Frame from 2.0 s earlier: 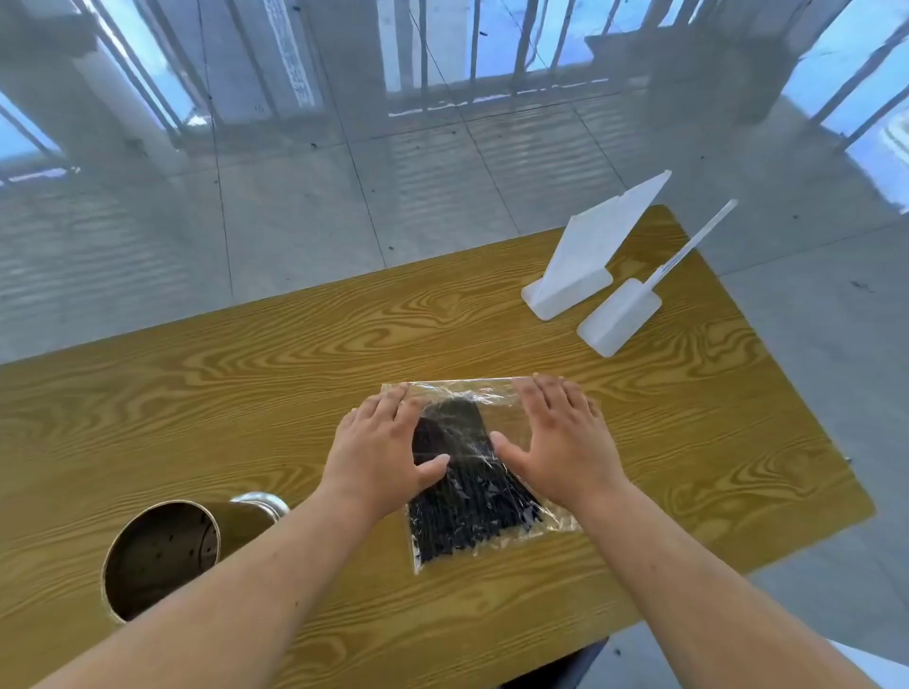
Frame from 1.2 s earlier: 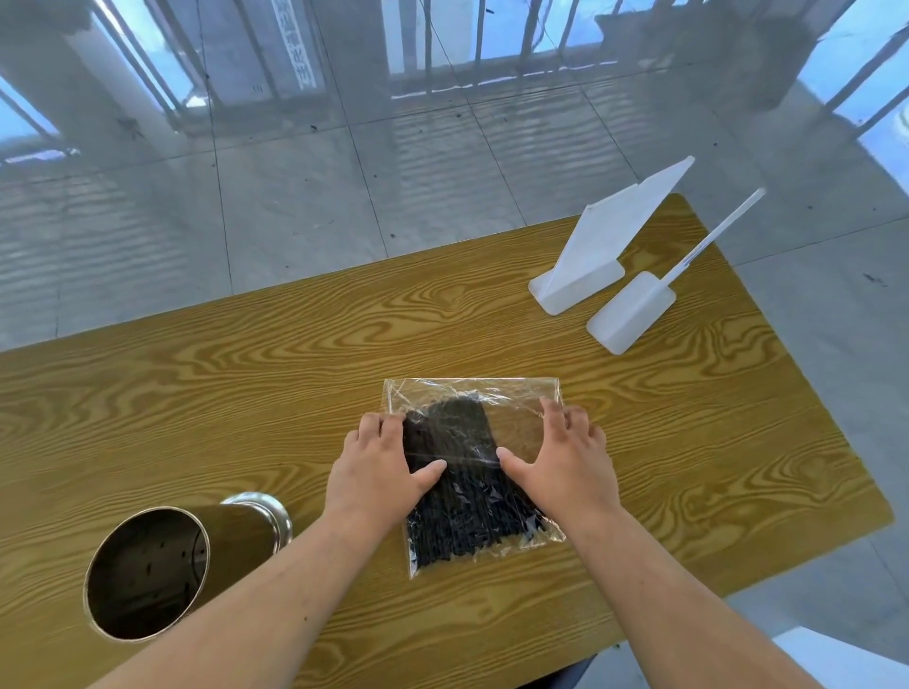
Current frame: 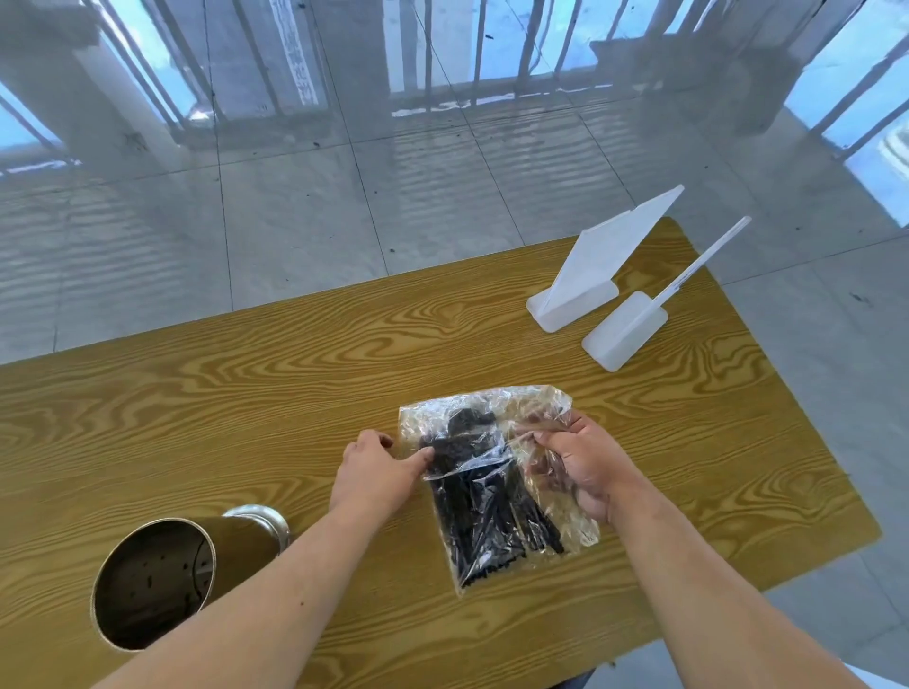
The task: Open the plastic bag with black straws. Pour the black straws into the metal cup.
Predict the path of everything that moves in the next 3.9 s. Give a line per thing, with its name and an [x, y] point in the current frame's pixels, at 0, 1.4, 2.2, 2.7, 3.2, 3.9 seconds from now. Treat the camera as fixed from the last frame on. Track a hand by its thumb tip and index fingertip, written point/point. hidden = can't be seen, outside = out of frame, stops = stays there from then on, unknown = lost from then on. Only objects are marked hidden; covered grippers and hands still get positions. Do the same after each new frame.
clear plastic bag: [497, 480] [255, 335] [125, 328] outside outside outside
bundle of black straws: [486, 500] [190, 366] [88, 411] [72, 457] [128, 418] outside
left hand: [431, 442]/[384, 437] [124, 257]/outside outside outside outside outside
right hand: [536, 440]/[518, 431] [357, 379]/[368, 330] [285, 342]/[291, 300] [350, 353]/[352, 351] [330, 184]/[337, 198] outside

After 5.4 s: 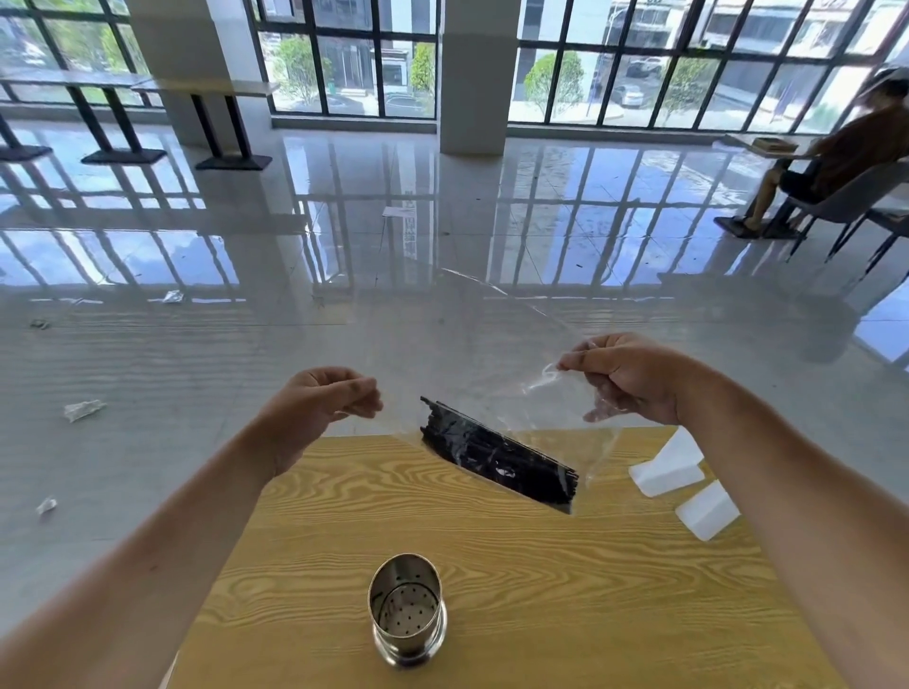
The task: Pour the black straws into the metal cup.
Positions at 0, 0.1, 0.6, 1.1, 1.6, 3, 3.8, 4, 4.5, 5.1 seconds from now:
clear plastic bag: [483, 391] [474, 390] [455, 421] [473, 408] [484, 427] [519, 506] [500, 499] [493, 497] [480, 489] [465, 485]
bundle of black straws: [498, 456] [495, 458] [441, 488] [486, 461] [533, 475] [551, 571] [502, 574] [500, 570] [481, 568] [468, 573]
left hand: [375, 384]/[377, 397] [362, 376]/[367, 390] [363, 384]/[369, 399] [359, 388]/[367, 405] [374, 471]/[378, 469] [408, 545]/[409, 550] [392, 546]/[393, 547] [388, 544]/[390, 547] [382, 549]/[384, 550] [381, 551]/[382, 551]
right hand: [565, 363]/[563, 369] [562, 356]/[562, 363] [508, 501]/[502, 485] [537, 396]/[528, 399] [569, 384]/[560, 387] [585, 475]/[577, 485] [559, 462]/[554, 473] [552, 459]/[544, 468] [533, 451]/[530, 459] [499, 442]/[497, 452]

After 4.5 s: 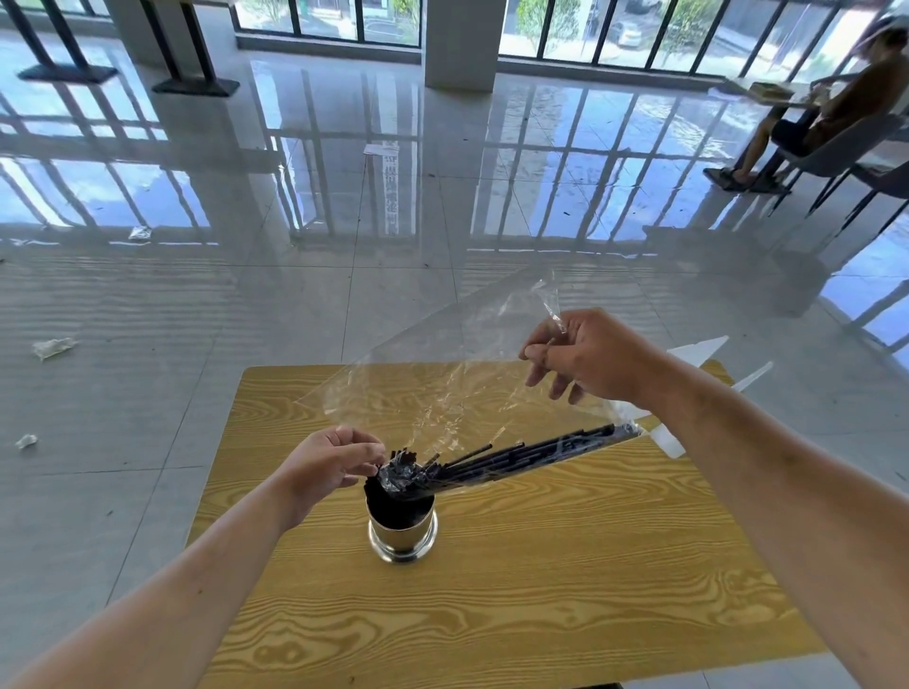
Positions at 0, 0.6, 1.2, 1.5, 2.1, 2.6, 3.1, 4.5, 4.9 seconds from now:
clear plastic bag: [477, 391] [463, 388] [442, 388] [435, 380] [429, 376] [428, 370] [427, 373] [441, 368] [447, 367]
bundle of black straws: [476, 466] [463, 470] [436, 479] [429, 479] [413, 487] [409, 486] stops
left hand: [381, 450]/[382, 452] [380, 452]/[380, 454] [382, 462]/[378, 459] [380, 463]/[379, 460] [380, 461]/[378, 456] [378, 460]/[377, 454] [379, 468]/[375, 457] [381, 458]/[383, 443] [386, 466]/[397, 438]
right hand: [531, 350]/[528, 358] [500, 339]/[498, 349] [471, 337]/[470, 348] [460, 324]/[458, 332] [451, 327]/[451, 338] [453, 309]/[446, 319] [448, 322]/[442, 332] [459, 314]/[454, 326] [471, 313]/[466, 327]

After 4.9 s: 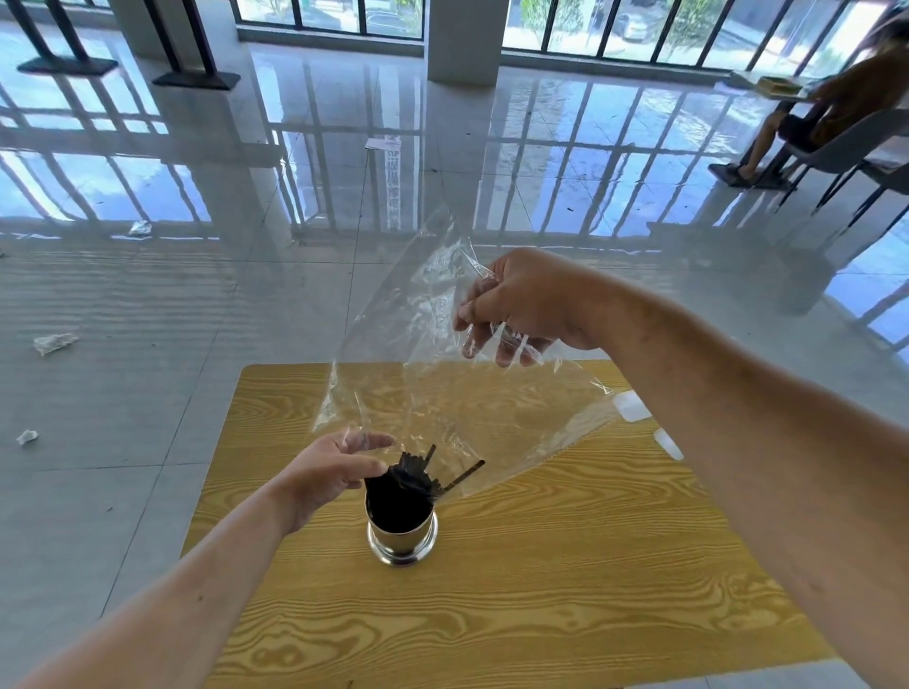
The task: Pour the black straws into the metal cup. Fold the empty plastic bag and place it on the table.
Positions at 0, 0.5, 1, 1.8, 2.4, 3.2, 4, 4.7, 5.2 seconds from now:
clear plastic bag: [447, 369] [449, 364] [451, 365] [475, 348] [514, 337] [514, 328] [438, 346] [397, 352] [383, 336]
left hand: [385, 471]/[397, 441] [387, 503]/[382, 494] [399, 497]/[360, 508] [408, 449]/[387, 461] [428, 432]/[409, 422] [376, 394]/[399, 394] [342, 349]/[334, 356] [347, 341]/[339, 342] [393, 357]/[403, 347]
right hand: [473, 315]/[466, 329] [475, 303]/[472, 316] [477, 304]/[471, 318] [522, 268]/[514, 285] [614, 235]/[603, 254] [625, 236]/[613, 249] [537, 276]/[532, 287] [445, 305]/[453, 333] [350, 288]/[373, 343]

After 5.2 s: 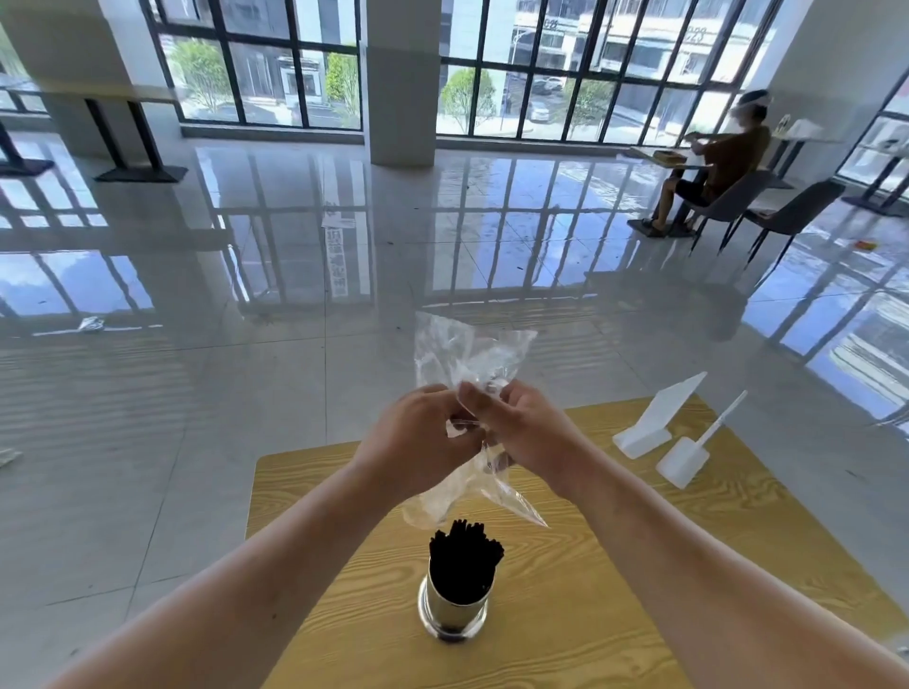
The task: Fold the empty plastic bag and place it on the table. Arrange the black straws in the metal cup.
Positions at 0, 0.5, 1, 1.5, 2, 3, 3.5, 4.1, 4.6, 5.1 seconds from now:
clear plastic bag: [472, 415] [544, 414] [607, 400] [621, 385] [605, 491] [586, 510] [591, 511] stops
left hand: [482, 432]/[480, 422] [527, 366]/[481, 348] [564, 376]/[562, 378] [593, 390]/[587, 398] [563, 516]/[564, 526] [588, 515]/[570, 486] [587, 508]/[558, 478] [555, 486]/[538, 451] [476, 526]/[435, 484] [481, 570]/[441, 524]
right hand: [456, 380]/[458, 422] [570, 400]/[556, 387] [658, 422]/[654, 430] [650, 402]/[643, 414] [653, 500]/[658, 510] [592, 513]/[585, 486] [604, 505]/[603, 476] [569, 505]/[560, 472] [499, 571]/[502, 507] [459, 573]/[471, 519]

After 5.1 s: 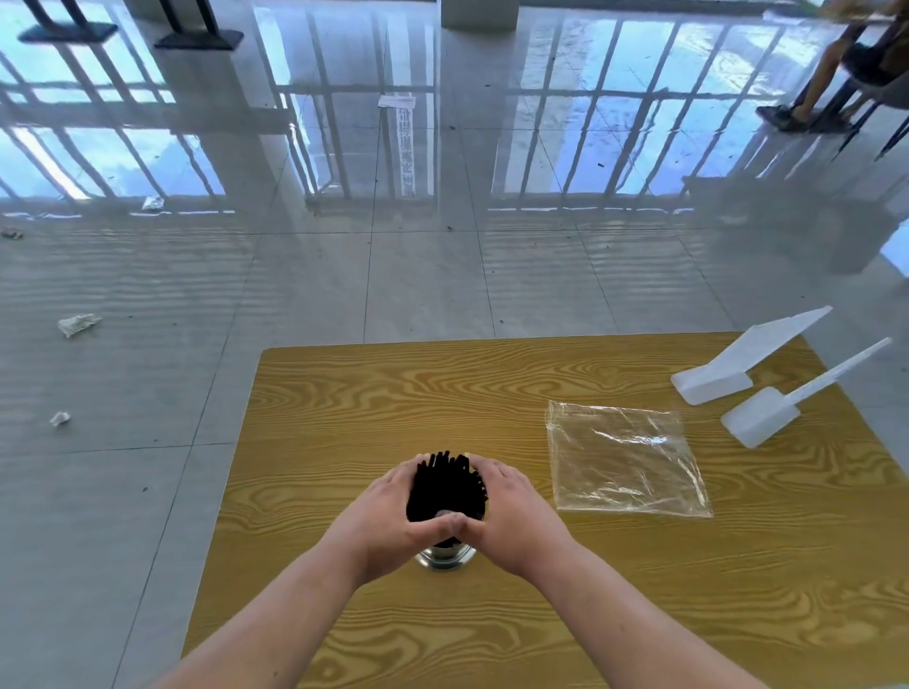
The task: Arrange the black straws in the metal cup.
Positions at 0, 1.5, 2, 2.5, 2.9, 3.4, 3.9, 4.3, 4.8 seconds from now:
bundle of black straws: [446, 492] [451, 508] [445, 510] [451, 519] [453, 521] [449, 510] stops
small bunch of black straws: hidden hidden hidden [468, 470] [493, 439] [484, 398] [542, 405] [499, 431] hidden
left hand: [461, 515]/[431, 451] [446, 479]/[444, 476] [455, 447]/[448, 449] [470, 475]/[453, 462] [485, 479]/[469, 455] [466, 427]/[446, 464] [442, 362]/[453, 418] [432, 448]/[419, 452] [450, 486]/[446, 471]
right hand: [435, 512]/[468, 450] [466, 481]/[465, 478] [456, 491]/[460, 448] [466, 479]/[472, 497] [484, 432]/[487, 458] [544, 397]/[569, 378] [515, 381]/[520, 423] [471, 411]/[490, 453] [464, 480]/[468, 468]

